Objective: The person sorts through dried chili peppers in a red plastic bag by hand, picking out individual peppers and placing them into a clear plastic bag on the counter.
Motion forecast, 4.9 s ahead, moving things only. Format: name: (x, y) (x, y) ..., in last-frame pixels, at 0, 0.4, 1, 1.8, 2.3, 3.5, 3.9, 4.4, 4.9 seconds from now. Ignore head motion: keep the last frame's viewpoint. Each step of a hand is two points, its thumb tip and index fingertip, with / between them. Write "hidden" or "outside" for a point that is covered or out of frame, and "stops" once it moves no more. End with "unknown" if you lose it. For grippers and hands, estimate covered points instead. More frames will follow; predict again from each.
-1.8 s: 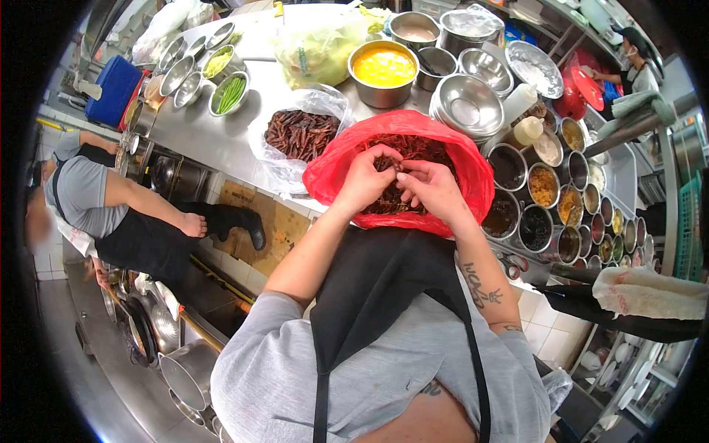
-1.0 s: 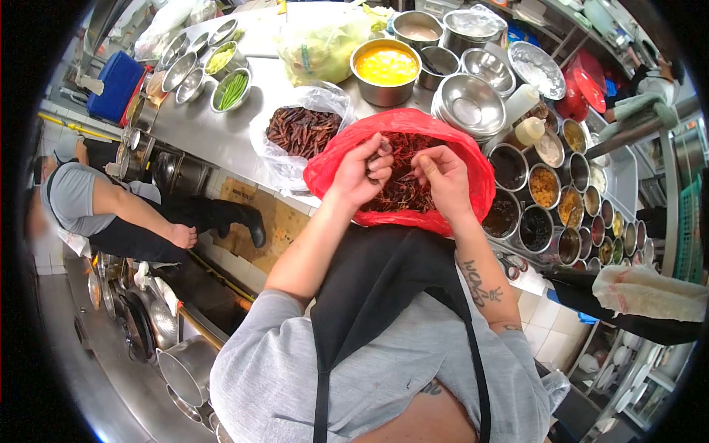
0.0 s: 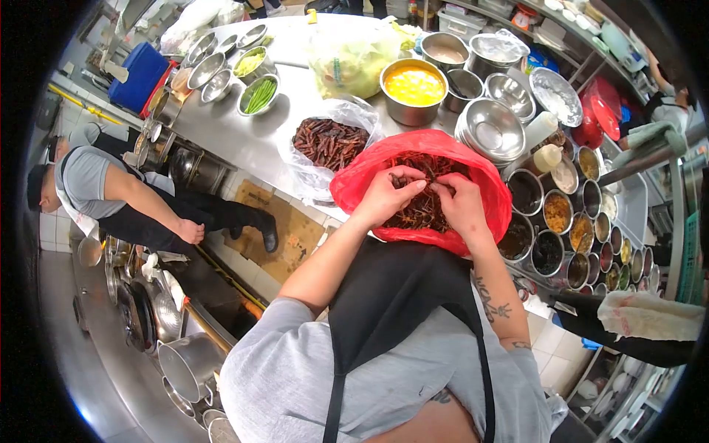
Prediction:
handful of dried chili peppers: (401, 182) (403, 177) (394, 182) (407, 185) (404, 181) (405, 183) (402, 180) (402, 186) (417, 196)
left hand: (423, 182)/(422, 181) (421, 174)/(426, 180) (408, 168)/(406, 177) (430, 187)/(428, 186) (423, 176)/(424, 185) (426, 186)/(420, 190) (417, 174)/(413, 175) (424, 190)/(417, 189) (434, 200)/(432, 195)
right hand: (437, 185)/(437, 181) (431, 193)/(431, 190) (435, 191)/(434, 186) (433, 182)/(428, 178) (430, 189)/(427, 189) (434, 185)/(432, 183) (434, 193)/(433, 188) (432, 207)/(432, 203) (440, 197)/(436, 197)

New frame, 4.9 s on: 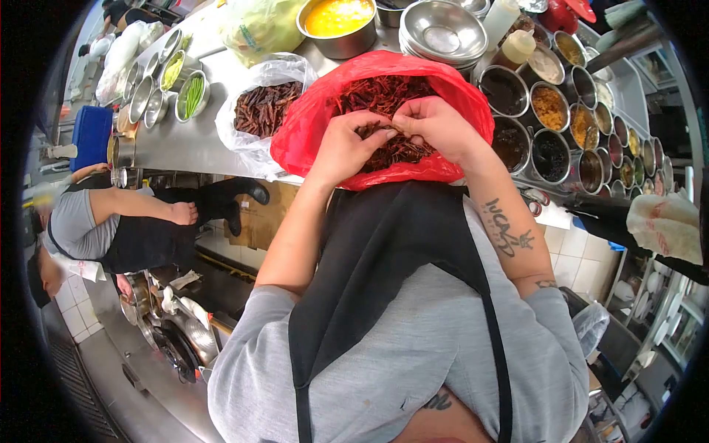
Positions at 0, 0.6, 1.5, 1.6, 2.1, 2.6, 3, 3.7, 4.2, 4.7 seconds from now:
handful of dried chili peppers: (369, 131) (348, 128) (367, 130) (365, 129) (368, 128) (365, 135) (372, 133) (270, 101) hidden hidden
left hand: (390, 129)/(387, 124) (371, 124)/(365, 123) (394, 132)/(392, 135) (393, 131)/(391, 133) (394, 130)/(393, 129) (388, 131)/(390, 132) (400, 140)/(399, 140) (278, 104)/(270, 94) (390, 177)/(413, 153) (478, 307)/(496, 284)
right hand: (397, 122)/(394, 124) (418, 135)/(414, 126) (401, 110)/(403, 113) (398, 115)/(399, 120) (396, 120)/(400, 127) (409, 116)/(410, 127) (398, 121)/(398, 123) (416, 94)/(414, 99) (413, 122)/(411, 108) (417, 134)/(414, 115)

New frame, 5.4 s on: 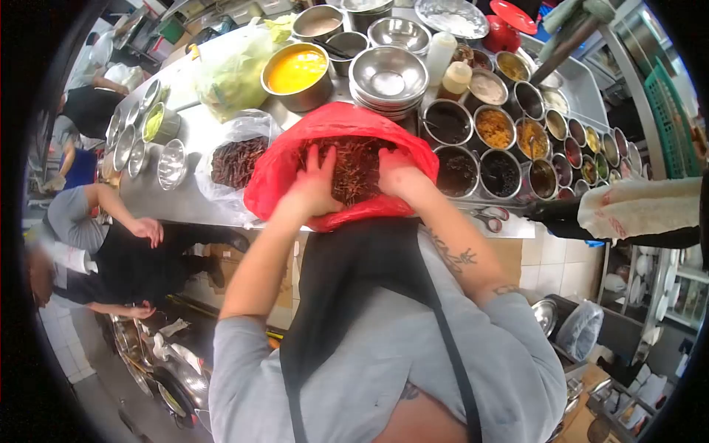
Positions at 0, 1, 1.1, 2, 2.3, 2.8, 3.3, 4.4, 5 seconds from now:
handful of dried chili peppers: hidden hidden hidden hidden hidden (326, 167) (305, 161) (320, 169) (311, 172)
left hand: (338, 206)/(329, 151) (316, 178)/(311, 153) (301, 169)/(298, 156) (338, 181)/(342, 168) (329, 174)/(329, 162) (339, 171)/(340, 169) (316, 155)/(321, 155) (311, 148)/(321, 156) (333, 169)/(332, 168)
right hand: (385, 175)/(383, 157) (395, 164)/(384, 138) (399, 163)/(392, 140) (362, 176)/(366, 169) (362, 173)/(361, 166) (354, 171)/(350, 168) (353, 187)/(354, 175) (335, 170)/(333, 171) (352, 178)/(351, 173)

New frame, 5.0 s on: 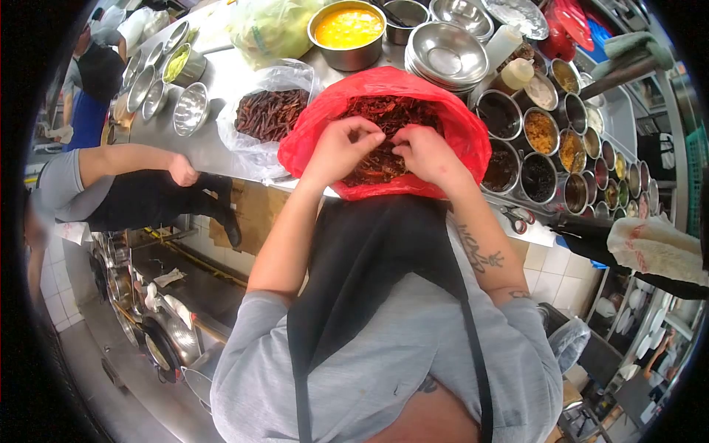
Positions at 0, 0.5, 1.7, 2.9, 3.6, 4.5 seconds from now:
handful of dried chili peppers: (357, 136) (375, 146) (339, 133) (347, 143) (363, 139) (367, 145)
left hand: (382, 138)/(380, 136) (389, 154)/(387, 145) (352, 126)/(354, 129) (351, 125)/(355, 130) (383, 143)/(378, 138) (388, 152)/(388, 151)
right hand: (398, 151)/(396, 145) (398, 133)/(394, 127) (380, 155)/(383, 149) (386, 132)/(385, 125) (382, 132)/(383, 133) (407, 114)/(403, 115)

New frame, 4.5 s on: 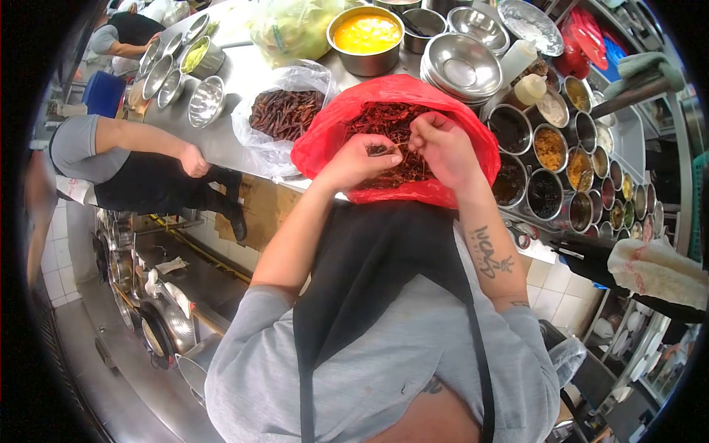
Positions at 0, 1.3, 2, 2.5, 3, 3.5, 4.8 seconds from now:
handful of dried chili peppers: (379, 151) (372, 158) (354, 151) (358, 142) (371, 147) (375, 154) hidden
left hand: (399, 159)/(399, 158) (381, 133)/(388, 141) (364, 131)/(365, 143) (378, 137)/(382, 141) (392, 149)/(395, 150) (396, 157)/(399, 161) (359, 135)/(358, 128)
right hand: (419, 123)/(415, 124) (396, 150)/(396, 146) (390, 171)/(385, 158) (404, 141)/(405, 136) (396, 139)/(397, 140) (406, 138)/(405, 143) (422, 129)/(419, 116)

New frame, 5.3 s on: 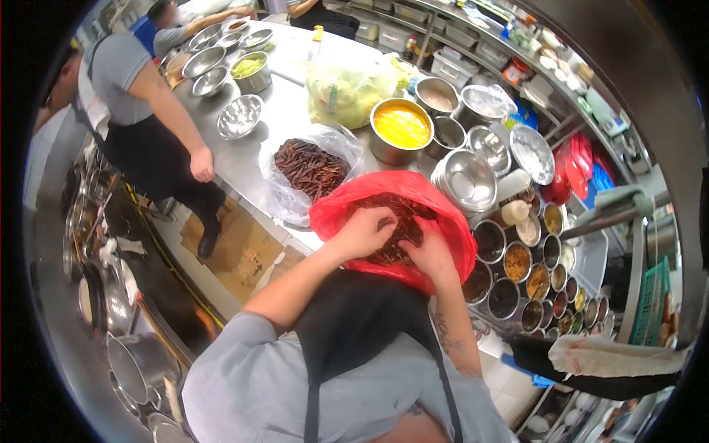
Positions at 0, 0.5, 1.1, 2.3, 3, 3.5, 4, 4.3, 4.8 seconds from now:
handful of dried chili peppers: hidden hidden hidden (367, 222) (387, 227) (388, 226) (372, 225) (376, 230) (374, 234)
left hand: (393, 227)/(394, 222) (393, 230)/(396, 226) (390, 224)/(394, 222) (385, 226)/(381, 226) (404, 231)/(405, 232) (406, 230)/(406, 230) (382, 200)/(390, 210) (394, 226)/(391, 226) (384, 209)/(387, 217)
right hand: (402, 245)/(417, 218) (414, 231)/(418, 217) (395, 254)/(402, 235) (396, 234)/(403, 226) (410, 234)/(408, 229) (413, 233)/(414, 232) (399, 252)/(407, 251) (407, 237)/(410, 234) (404, 239)/(404, 238)

